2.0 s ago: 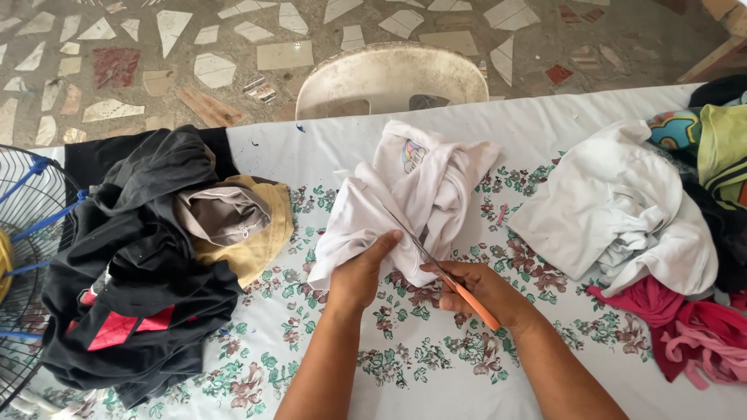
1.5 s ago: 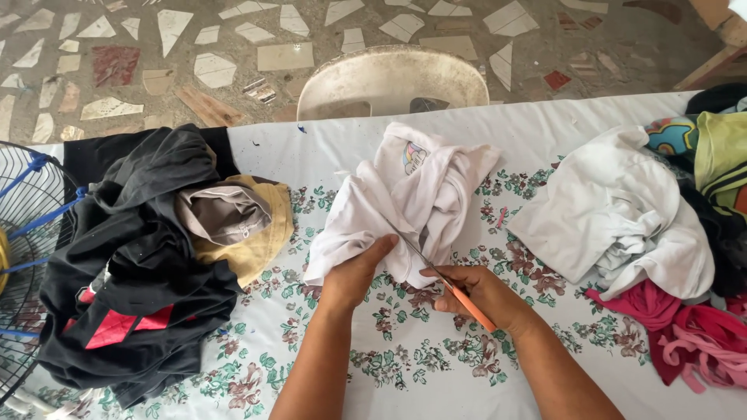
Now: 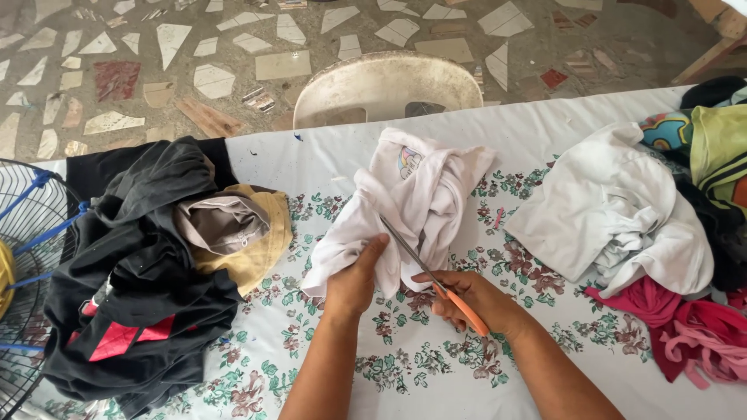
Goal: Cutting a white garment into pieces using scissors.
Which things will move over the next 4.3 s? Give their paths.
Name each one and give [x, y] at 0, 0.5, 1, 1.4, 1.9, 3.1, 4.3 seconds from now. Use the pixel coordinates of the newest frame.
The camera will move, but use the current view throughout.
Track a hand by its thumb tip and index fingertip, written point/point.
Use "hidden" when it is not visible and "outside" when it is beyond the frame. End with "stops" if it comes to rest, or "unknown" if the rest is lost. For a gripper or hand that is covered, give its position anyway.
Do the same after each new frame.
left hand: [383, 238]/[381, 225] [389, 242]/[386, 229] [389, 246]/[386, 243] [389, 248]/[385, 250] [398, 249]/[395, 245] [395, 234]/[392, 218] [386, 231]/[390, 227]

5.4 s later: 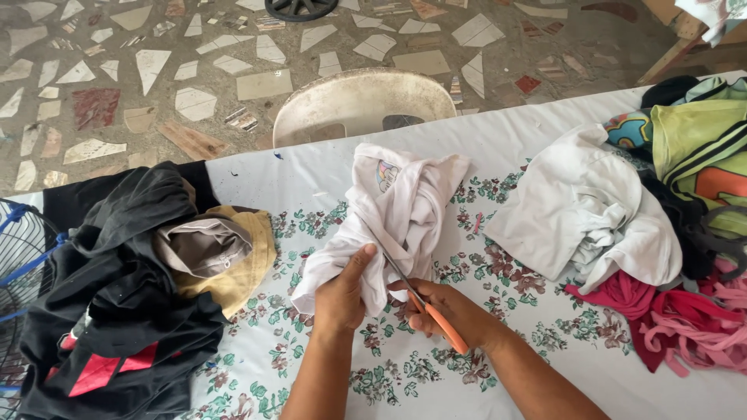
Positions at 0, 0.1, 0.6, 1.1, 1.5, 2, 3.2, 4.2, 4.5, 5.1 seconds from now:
left hand: [370, 249]/[372, 232] [372, 249]/[373, 231] [378, 247]/[378, 228] [375, 247]/[372, 230] [382, 255]/[378, 240] [382, 258]/[377, 239] [384, 262]/[377, 243] [384, 263]/[376, 244] [371, 262]/[363, 241] [394, 273]/[387, 249]
right hand: [407, 325]/[391, 296] [408, 325]/[392, 296] [422, 310]/[401, 305] [416, 315]/[400, 284] [418, 316]/[399, 283] [422, 319]/[393, 294] [416, 323]/[401, 282] [416, 325]/[399, 292] [425, 331]/[398, 298] [422, 320]/[407, 288]

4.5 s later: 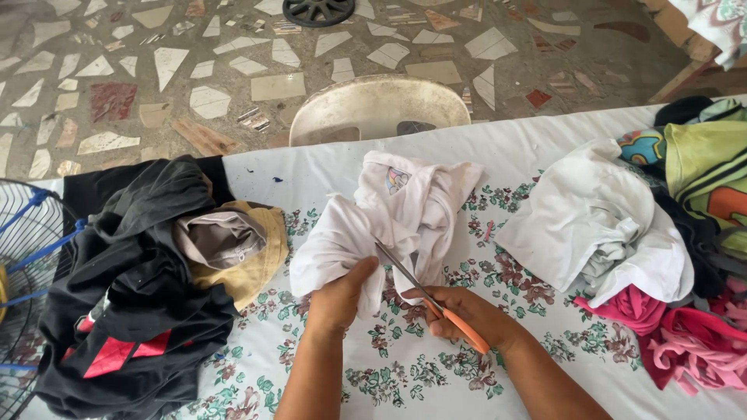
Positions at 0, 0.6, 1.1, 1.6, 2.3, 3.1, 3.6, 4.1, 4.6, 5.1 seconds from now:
left hand: [381, 260]/[373, 240] [402, 272]/[396, 249] [366, 248]/[372, 232] [385, 261]/[378, 245] [401, 273]/[394, 254] [408, 280]/[403, 266] [380, 264]/[375, 240] [377, 271]/[372, 261] [396, 288]/[393, 273] [395, 290]/[391, 274]

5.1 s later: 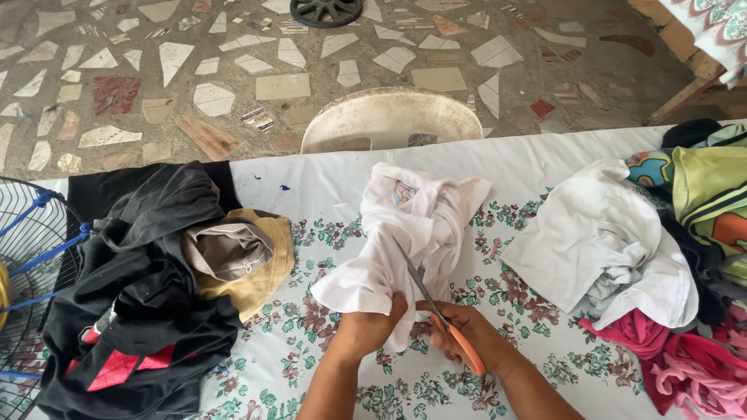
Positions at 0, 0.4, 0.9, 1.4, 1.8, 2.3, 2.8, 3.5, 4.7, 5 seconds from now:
orange-handled scissors: [437, 310] [436, 310] [436, 311] [434, 321] [436, 315] [438, 313] [438, 313] [437, 316] [432, 317] [466, 287]
white garment with rainbow print: [403, 243] [401, 243] [403, 243] [405, 243] [397, 235] [400, 239] [400, 237] [401, 240] [396, 231] [357, 237]
left hand: [397, 298]/[394, 282] [395, 300]/[391, 282] [397, 301]/[395, 286] [325, 251]/[370, 249] [384, 268]/[374, 258] [398, 273]/[385, 261] [397, 274]/[383, 265] [400, 278]/[392, 270] [359, 257]/[367, 255] [355, 275]/[347, 248]
right hand: [435, 339]/[419, 308] [434, 343]/[416, 309] [432, 341]/[415, 310] [432, 349]/[412, 318] [431, 348]/[414, 316] [433, 342]/[424, 320] [431, 341]/[419, 313] [428, 340]/[414, 312] [432, 350]/[414, 321] [445, 301]/[431, 290]

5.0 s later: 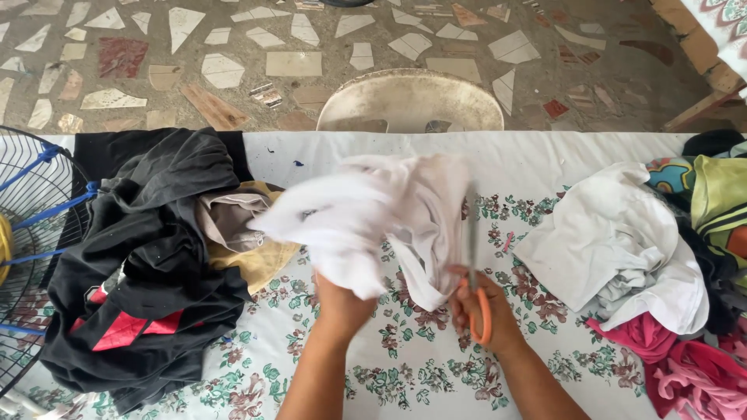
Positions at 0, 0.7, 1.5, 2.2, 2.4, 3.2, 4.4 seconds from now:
orange-handled scissors: [474, 280] [390, 216] [573, 201] [476, 260] [487, 263] [478, 297] [464, 308]
white garment with rainbow print: [379, 219] [396, 252] [463, 219] [455, 227] [457, 231] [473, 217] [473, 221]
left hand: [373, 258]/[369, 229] [439, 294]/[446, 302] [384, 266]/[378, 249] [411, 253]/[404, 235] [433, 292]/[429, 279] [417, 239]/[417, 232] [451, 272]/[442, 246]
right hand: [452, 292]/[437, 280] [384, 244]/[394, 196] [537, 215]/[559, 201] [453, 285]/[460, 254] [459, 279]/[468, 252] [465, 325]/[458, 289] [448, 319]/[448, 324]

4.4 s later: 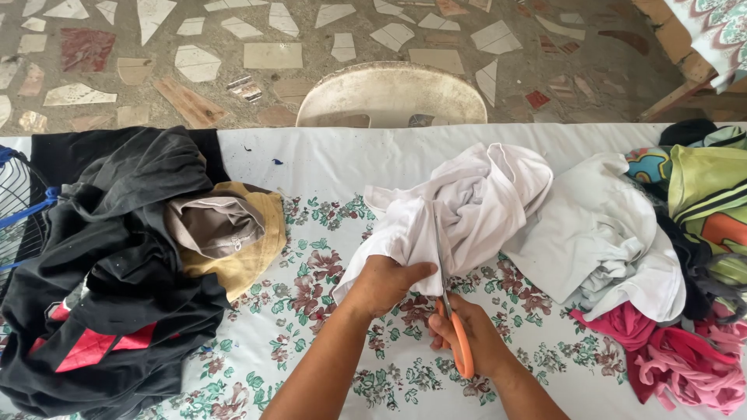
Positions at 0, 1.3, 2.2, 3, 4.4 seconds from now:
orange-handled scissors: [448, 303] [440, 317] [444, 314] [448, 306] [446, 313]
left hand: [433, 269]/[424, 242] [409, 270]/[397, 228] [426, 289]/[417, 252] [418, 302]/[422, 276] [267, 256]/[268, 211]
right hand: [433, 315]/[433, 319] [431, 329]/[417, 325] [432, 318]/[426, 332] [439, 314]/[427, 314] [427, 328]/[426, 306]

